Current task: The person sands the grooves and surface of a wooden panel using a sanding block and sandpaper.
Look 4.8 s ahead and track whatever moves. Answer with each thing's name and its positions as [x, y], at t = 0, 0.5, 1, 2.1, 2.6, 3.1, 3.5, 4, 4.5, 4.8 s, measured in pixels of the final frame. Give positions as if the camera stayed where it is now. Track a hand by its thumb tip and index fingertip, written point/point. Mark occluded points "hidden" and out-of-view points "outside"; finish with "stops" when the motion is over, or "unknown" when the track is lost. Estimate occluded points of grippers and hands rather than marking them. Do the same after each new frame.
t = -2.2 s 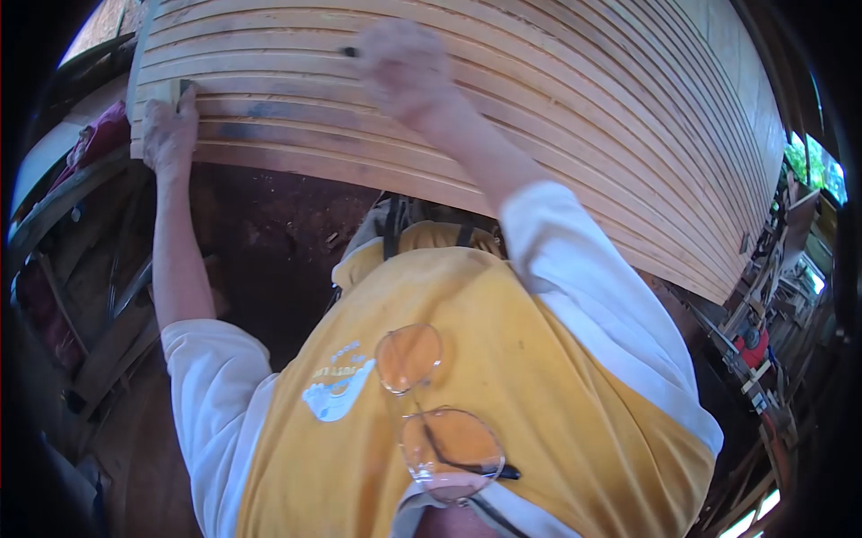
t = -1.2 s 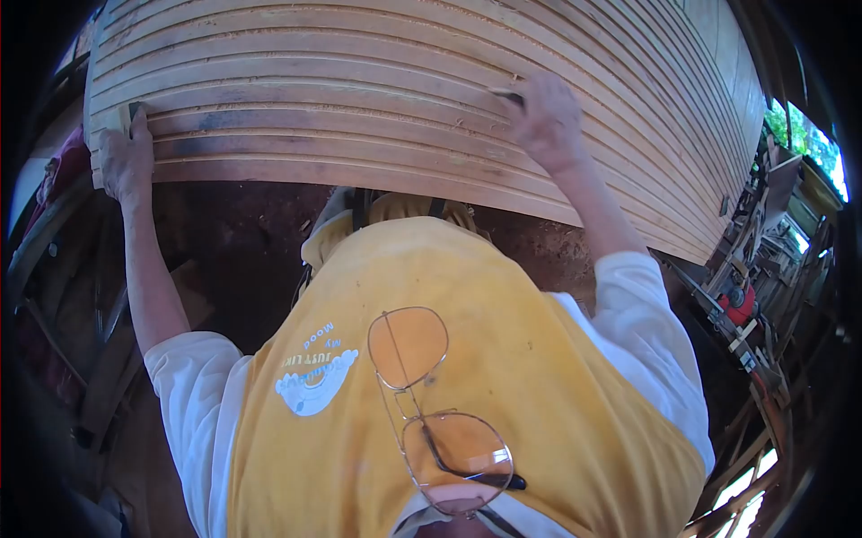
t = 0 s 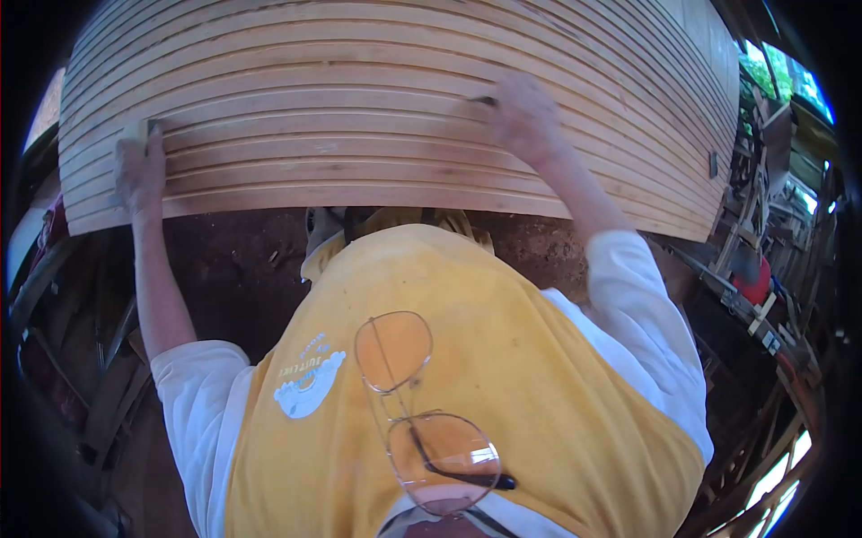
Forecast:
pale sanding block with dark abrasive face: [141, 132] [138, 136] [143, 129] [144, 131] [144, 132] [145, 130] [143, 129] [251, 76] [250, 85] [463, 112]
folded dark sandpaper: [485, 101] [544, 117] [495, 102] [410, 87] [374, 82] [468, 104] [350, 84] [400, 83] [505, 108] [561, 124]
left hand: [156, 128]/[127, 146] [152, 126]/[130, 145] [156, 126]/[135, 141] [159, 127]/[136, 148] [155, 132]/[133, 152] [159, 130]/[136, 149] [161, 125]/[136, 142] [269, 91]/[244, 83] [264, 97]/[239, 78] [460, 129]/[450, 106]
right hand: [478, 106]/[496, 105] [541, 122]/[556, 110] [492, 100]/[499, 90] [407, 92]/[420, 79] [360, 85]/[373, 77] [448, 102]/[460, 100] [346, 93]/[368, 87] [396, 92]/[417, 78] [494, 114]/[516, 105] [553, 128]/[570, 120]

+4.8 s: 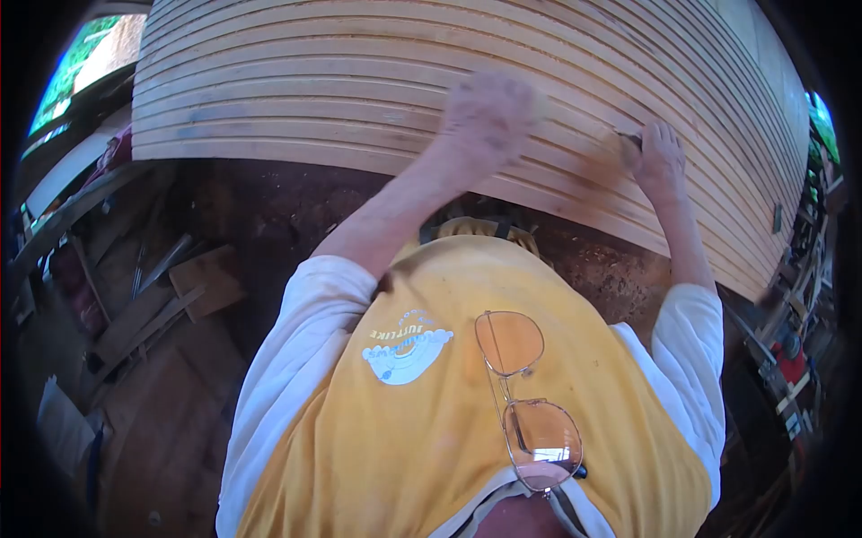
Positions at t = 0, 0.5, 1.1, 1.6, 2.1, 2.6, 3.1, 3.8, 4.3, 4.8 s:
pale sanding block with dark abrasive face: [533, 105] [206, 112] [208, 107] [209, 107] [208, 105] [213, 106] [222, 97] [336, 66] [335, 66] [345, 63]
folded dark sandpaper: [632, 139] [360, 54] [317, 55] [223, 65] [212, 61] [250, 57] [529, 91] [597, 114] [608, 118] [589, 113]
left hand: [529, 121]/[520, 97] [226, 108]/[200, 124] [221, 107]/[197, 123] [221, 107]/[198, 120] [221, 105]/[200, 122] [224, 105]/[202, 120] [233, 98]/[210, 112] [360, 70]/[314, 79] [356, 67]/[312, 77] [365, 67]/[326, 75]
right hand: [624, 141]/[642, 136] [384, 54]/[383, 54] [325, 58]/[337, 53] [238, 67]/[247, 60] [224, 67]/[229, 61] [273, 60]/[272, 58] [535, 99]/[540, 98] [608, 126]/[612, 122] [617, 132]/[621, 130] [592, 125]/[600, 124]

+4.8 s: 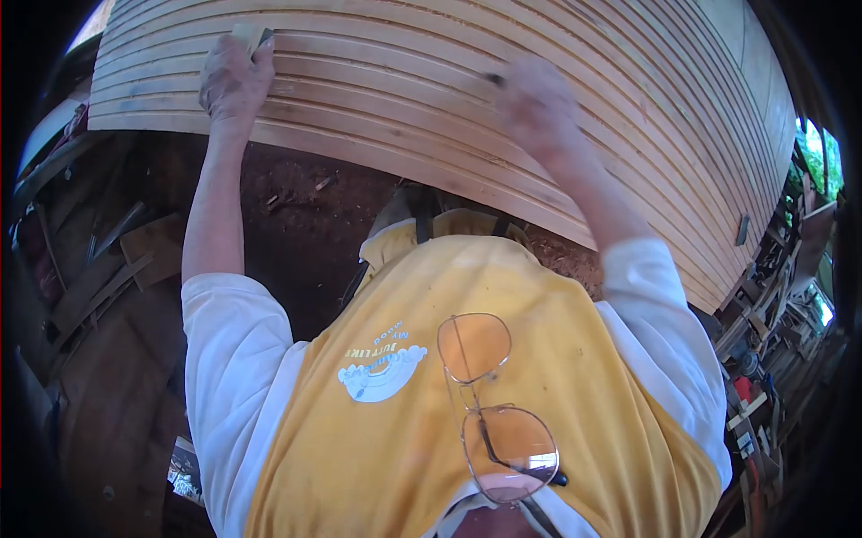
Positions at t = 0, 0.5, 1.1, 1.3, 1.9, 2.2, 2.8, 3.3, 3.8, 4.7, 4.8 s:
pale sanding block with dark abrasive face: [252, 38] [258, 37] [254, 37] [250, 37] [489, 69] [640, 178] [523, 88] [213, 77] stops
folded dark sandpaper: [496, 79] [482, 76] [573, 123] [424, 53] [647, 177] [653, 182] [656, 189] [505, 82] [317, 32] [321, 29] [257, 24]
left hand: [269, 41]/[236, 50] [271, 41]/[240, 48] [269, 41]/[236, 48] [269, 39]/[234, 46] [485, 85]/[480, 58] [620, 177]/[622, 165] [520, 106]/[514, 80] [232, 78]/[203, 87] stops
right hand: [499, 93]/[508, 92] [467, 80]/[488, 73] [564, 123]/[583, 124] [449, 65]/[456, 60] [641, 178]/[657, 178] [649, 186]/[664, 183] [649, 187]/[664, 188] [522, 93]/[526, 93] [345, 37]/[349, 37] [330, 38]/[341, 35] [275, 26]/[274, 22]

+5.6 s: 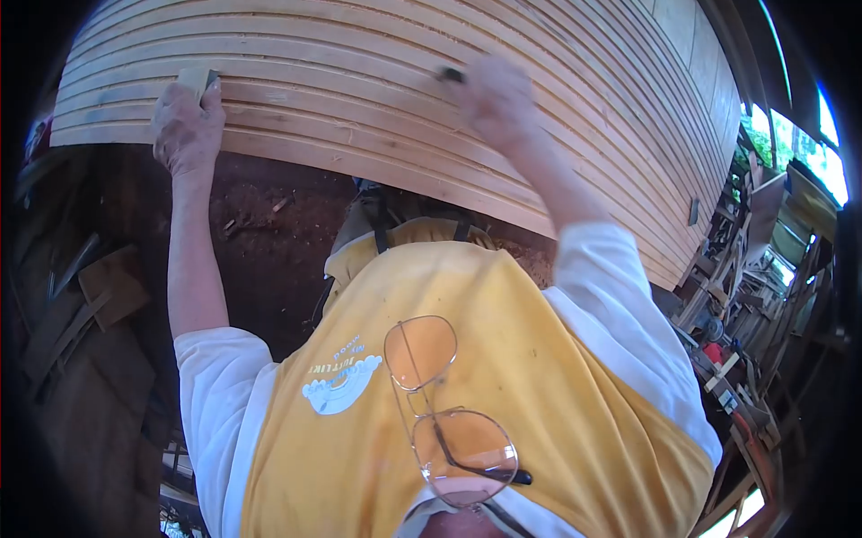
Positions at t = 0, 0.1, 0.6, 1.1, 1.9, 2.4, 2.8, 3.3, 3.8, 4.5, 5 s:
pale sanding block with dark abrasive face: [199, 82] [198, 81] [261, 85] [254, 87] [271, 83] [213, 93] [215, 95] [208, 100] [197, 101] [209, 103] [213, 96]
folded dark sandpaper: [453, 75] [520, 113] [584, 156] [596, 163] [314, 31] [264, 29] [361, 47] [583, 156] [585, 159] [588, 159] [240, 26]
left hand: [215, 83]/[184, 97] [211, 86]/[180, 101] [278, 90]/[235, 102] [278, 88]/[230, 102] [287, 96]/[248, 99] [231, 99]/[193, 113] [232, 97]/[196, 115] [228, 99]/[191, 118] [219, 100]/[176, 122] [228, 99]/[184, 118] [232, 103]/[193, 113]
right hand: [452, 86]/[470, 86] [511, 114]/[529, 115] [586, 164]/[596, 160] [597, 171]/[608, 165] [327, 43]/[340, 37] [274, 38]/[279, 33] [371, 58]/[379, 53] [576, 157]/[590, 155] [583, 162]/[597, 159] [583, 162]/[595, 156] [258, 37]/[275, 29]

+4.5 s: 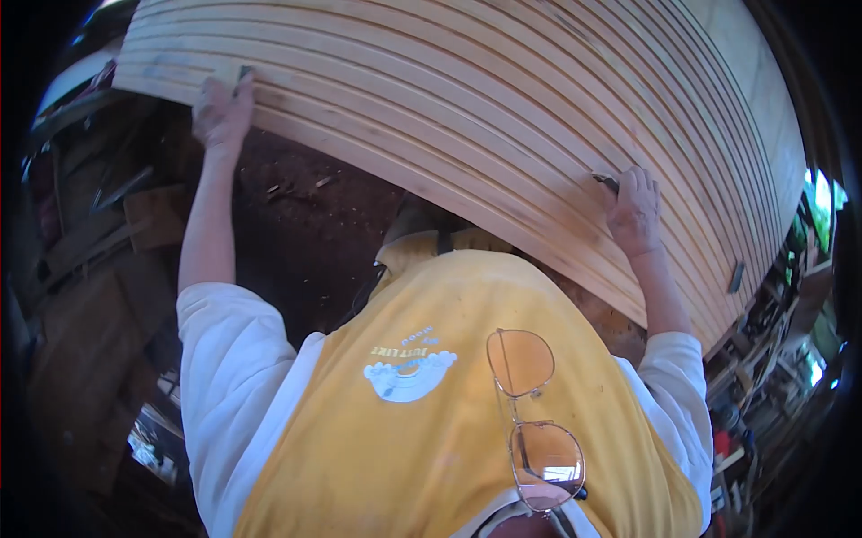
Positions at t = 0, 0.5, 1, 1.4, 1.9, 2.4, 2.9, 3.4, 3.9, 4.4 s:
folded dark sandpaper: [607, 182] [261, 15] [229, 20] [265, 13] [365, 38] [607, 184] [611, 187] [238, 14] [250, 14] [369, 44]
right hand: [601, 184]/[617, 179] [275, 25]/[291, 19] [235, 22]/[250, 14] [266, 24]/[280, 14] [359, 51]/[386, 42] [597, 181]/[612, 174] [606, 193]/[620, 189] [247, 24]/[259, 17] [258, 26]/[271, 21] [388, 54]/[387, 55]

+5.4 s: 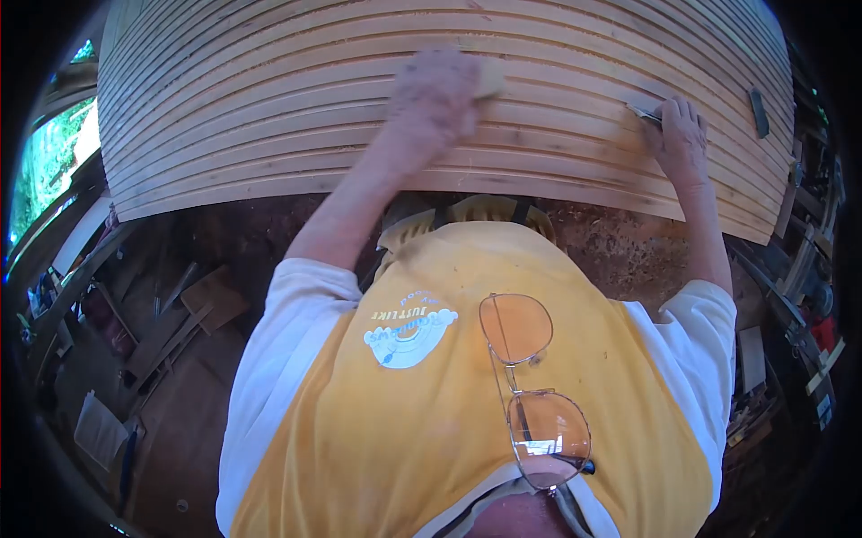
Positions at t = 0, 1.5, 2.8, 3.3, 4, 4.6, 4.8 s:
pale sanding block with dark abrasive face: [488, 78] [167, 166] [155, 182] [156, 182] [185, 134] [165, 163] [153, 174]
folded dark sandpaper: [646, 114] [179, 130] [191, 127] [193, 128] [255, 103] [202, 125] [156, 148]
left hand: [476, 99]/[474, 75] [174, 165]/[163, 176] [161, 181]/[152, 194] [163, 180]/[153, 194] [187, 135]/[180, 143] [173, 164]/[161, 170] [157, 173]/[147, 183]
right hand: [647, 121]/[661, 113] [188, 129]/[186, 122] [192, 128]/[192, 123] [198, 124]/[197, 122] [261, 107]/[257, 97] [212, 126]/[207, 125] [169, 139]/[171, 137]

